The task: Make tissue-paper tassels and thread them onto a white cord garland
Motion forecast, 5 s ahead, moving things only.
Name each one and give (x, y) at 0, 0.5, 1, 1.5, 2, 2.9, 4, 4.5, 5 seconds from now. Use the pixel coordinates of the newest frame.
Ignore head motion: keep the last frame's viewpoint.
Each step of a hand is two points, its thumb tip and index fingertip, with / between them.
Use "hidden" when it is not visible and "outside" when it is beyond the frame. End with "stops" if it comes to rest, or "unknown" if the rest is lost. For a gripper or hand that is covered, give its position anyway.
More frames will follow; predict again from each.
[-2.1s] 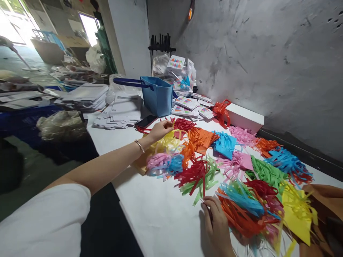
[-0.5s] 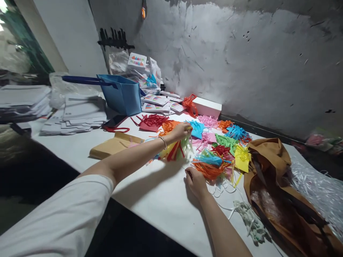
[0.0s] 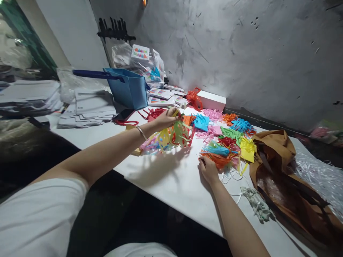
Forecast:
yellow paper tassel: (164, 137) (144, 129) (163, 204) (165, 213) (159, 218) (159, 224) (165, 194) (173, 208) (176, 209)
green paper tassel: (180, 132) (162, 111) (184, 192) (185, 202) (182, 206) (181, 211) (178, 213) (179, 207) (179, 207)
red paper tassel: (185, 140) (178, 142) stops
metal needle: hidden hidden (194, 178) (194, 188) (193, 193) (193, 202) hidden (193, 196) (193, 196)
white cord: (230, 180) (229, 180) (226, 183) (224, 185) (222, 186) (223, 186) (215, 186) stops
left hand: (186, 117)/(181, 116) (162, 105)/(161, 103) (189, 177)/(186, 178) (190, 188)/(187, 188) (187, 192)/(185, 191) (190, 208)/(187, 208) (187, 208)/(195, 201) (187, 190)/(186, 195) (187, 194)/(187, 198)
right hand: (200, 160)/(198, 160) (200, 160)/(198, 161) (198, 185)/(194, 186) (199, 199)/(195, 199) (197, 203)/(194, 205) (194, 203)/(192, 195) (189, 201)/(185, 199) (192, 203)/(189, 206) (192, 204)/(189, 209)

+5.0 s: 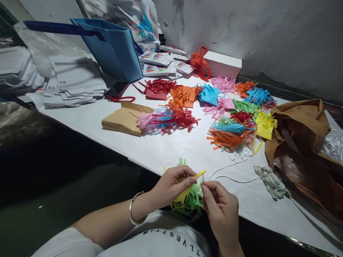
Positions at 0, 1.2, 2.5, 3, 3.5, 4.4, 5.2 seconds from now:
yellow paper tassel: (185, 191) (198, 182) (193, 193) (201, 206) (198, 204) stops
green paper tassel: (190, 203) (190, 203) (190, 203) (193, 220) (207, 223) stops
red paper tassel: (183, 119) (183, 119) (183, 119) (183, 119) (187, 122) (193, 182) (188, 191)
metal needle: (203, 179) (204, 178) (203, 181) (242, 190) (227, 171) (221, 167) (203, 179)
white cord: (229, 171) (232, 169) (231, 170) (230, 173) (240, 164) (243, 165) (237, 175)
left hand: (197, 179)/(197, 182) (192, 185)/(200, 181) (194, 189)/(199, 191) (200, 207)/(206, 200) (191, 114)/(191, 117) (182, 181)/(184, 182) (199, 182)/(197, 178)
right hand: (204, 189)/(200, 192) (201, 185)/(200, 177) (200, 188)/(197, 182) (265, 172)/(258, 173) (225, 177)/(220, 175) (222, 175)/(217, 170) (205, 188)/(200, 189)

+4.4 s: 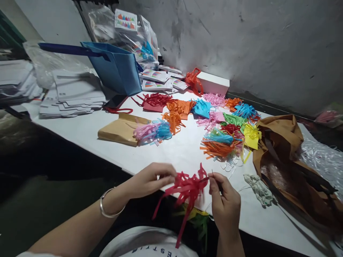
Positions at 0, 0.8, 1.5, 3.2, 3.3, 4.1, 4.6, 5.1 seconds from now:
red paper tassel: (186, 188) (182, 198) (182, 195) (133, 143) (140, 137) (168, 201) (166, 204) (159, 177)
pink paper tassel: (144, 133) (144, 133) (144, 133) (148, 134) (150, 135) (181, 196) (181, 199) (178, 197)
blue paper tassel: (162, 130) (162, 130) (162, 130) (159, 130) (157, 127) (168, 162) stops
metal needle: (212, 174) (195, 186) (196, 189) (198, 188) (198, 187) (199, 178) (196, 180) (198, 177)
white cord: (230, 171) (225, 181) (226, 182) (226, 180) (226, 181) (232, 180) stops
left hand: (176, 188)/(178, 190) (192, 189)/(190, 186) (191, 190)/(191, 188) (150, 123)/(151, 123) (151, 131)/(156, 130) (190, 177)/(191, 180) (190, 180)/(191, 184) (188, 188)/(194, 189)
right hand: (212, 181)/(208, 177) (197, 194)/(193, 196) (196, 196)/(192, 199) (194, 194)/(192, 192) (194, 192)/(192, 189) (196, 185)/(195, 186) (196, 187)/(193, 192) (194, 183)/(193, 185)

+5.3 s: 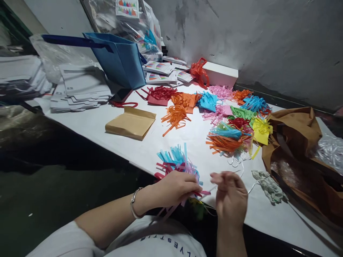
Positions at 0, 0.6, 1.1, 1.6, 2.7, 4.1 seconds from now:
red paper tassel: (167, 171) (152, 170) (178, 194) (177, 206) (183, 197) (186, 209)
pink paper tassel: (189, 175) (193, 182) (194, 193) stops
blue paper tassel: (174, 157) (175, 151) (162, 140) (162, 140) (162, 140) (183, 184)
metal needle: (214, 187) (210, 180) (207, 175) (199, 180) hidden (201, 175)
white cord: (240, 170) (235, 184) (239, 177) (241, 181) (240, 175) (241, 176)
left hand: (195, 190)/(202, 191) (171, 144)/(171, 145) (191, 167)/(189, 172) (195, 170)/(191, 176) (196, 195)/(200, 198) (195, 173)/(193, 178)
right hand: (227, 174)/(222, 177) (257, 191)/(257, 192) (205, 186)/(202, 177) (200, 188)/(196, 189) (214, 180)/(211, 184) (200, 184)/(197, 189)

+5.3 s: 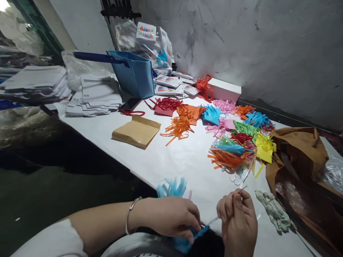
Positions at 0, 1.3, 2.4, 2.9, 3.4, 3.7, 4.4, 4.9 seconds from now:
yellow paper tassel: hidden hidden hidden (197, 208) (203, 160) (198, 150) stops
green paper tassel: hidden hidden hidden (209, 215) (212, 162) (205, 149) stops
red paper tassel: hidden hidden hidden (193, 206) (197, 155) (196, 138) stops
pink paper tassel: hidden hidden hidden (199, 223) (206, 156) (204, 140) stops
blue paper tassel: (180, 214) (188, 236) (188, 236) (188, 198) (194, 147) (191, 134) stops
orange paper tassel: (179, 126) (189, 213) (182, 193) (187, 177) (192, 125) (191, 120) stops
bunch of multicolored threaded tassels: (232, 152) (232, 152) (232, 152) (232, 152) (230, 152) (230, 145) stops
metal needle: (243, 188) (204, 198) hidden hidden hidden hidden hidden hidden
white cord: (245, 178) (241, 198) (247, 187) (318, 229) (285, 208) (262, 172) (234, 156) (202, 166)
left hand: (196, 229)/(201, 230) (203, 197)/(197, 192) (204, 223)/(208, 222) (230, 164)/(230, 169) (226, 144)/(238, 143) (255, 176)/(249, 184) (167, 114)/(166, 115) (178, 134)/(174, 137)
right hand: (235, 194)/(230, 194) (206, 208)/(202, 212) (224, 212)/(219, 217) unknown

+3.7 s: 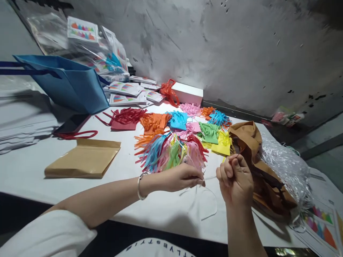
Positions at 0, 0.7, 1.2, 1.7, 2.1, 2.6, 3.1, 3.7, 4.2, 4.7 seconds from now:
green paper tassel: (176, 153) (176, 153) (176, 153) (176, 153) (176, 153) (172, 156) (161, 164) (157, 166) stops
red paper tassel: (162, 153) (162, 153) (162, 153) (162, 153) (162, 153) (152, 151) (151, 150) (147, 148) stops
pink paper tassel: (167, 154) (167, 154) (167, 154) (167, 154) (167, 154) (159, 156) (153, 157) (149, 157) stops
blue paper tassel: (154, 151) (154, 151) (154, 151) (154, 151) (154, 151) (144, 155) (140, 156) (137, 157) stops
orange paper tassel: (145, 144) (145, 144) (145, 144) (145, 144) (153, 138) (143, 139) (141, 138) (139, 141) (134, 141) (134, 139)
bunch of multicolored threaded tassels: (193, 151) (193, 151) (193, 151) (193, 151) (193, 151) (181, 146) (187, 156) (182, 165) (182, 165) (178, 160)
white cord: (210, 178) (192, 166) (166, 184) (166, 184) (166, 184) (170, 186) (171, 185) (211, 191) (204, 176) (231, 176)
left hand: (206, 184)/(205, 189) (119, 138)/(118, 139) (136, 158)/(132, 161) (168, 133)/(167, 131) (167, 128)/(167, 129) (148, 132)/(147, 132) (136, 128)/(136, 128) (129, 133)/(130, 132) (127, 132)/(125, 133) (126, 128)/(124, 130)
right hand: (233, 158)/(231, 159) (268, 184)/(267, 187) (230, 186)/(230, 188) (215, 178)/(217, 178) (213, 179)/(213, 180) (190, 150)/(192, 149) (223, 168)/(223, 169) (226, 185)/(225, 186) (220, 160)/(218, 169) (285, 176)/(274, 175)

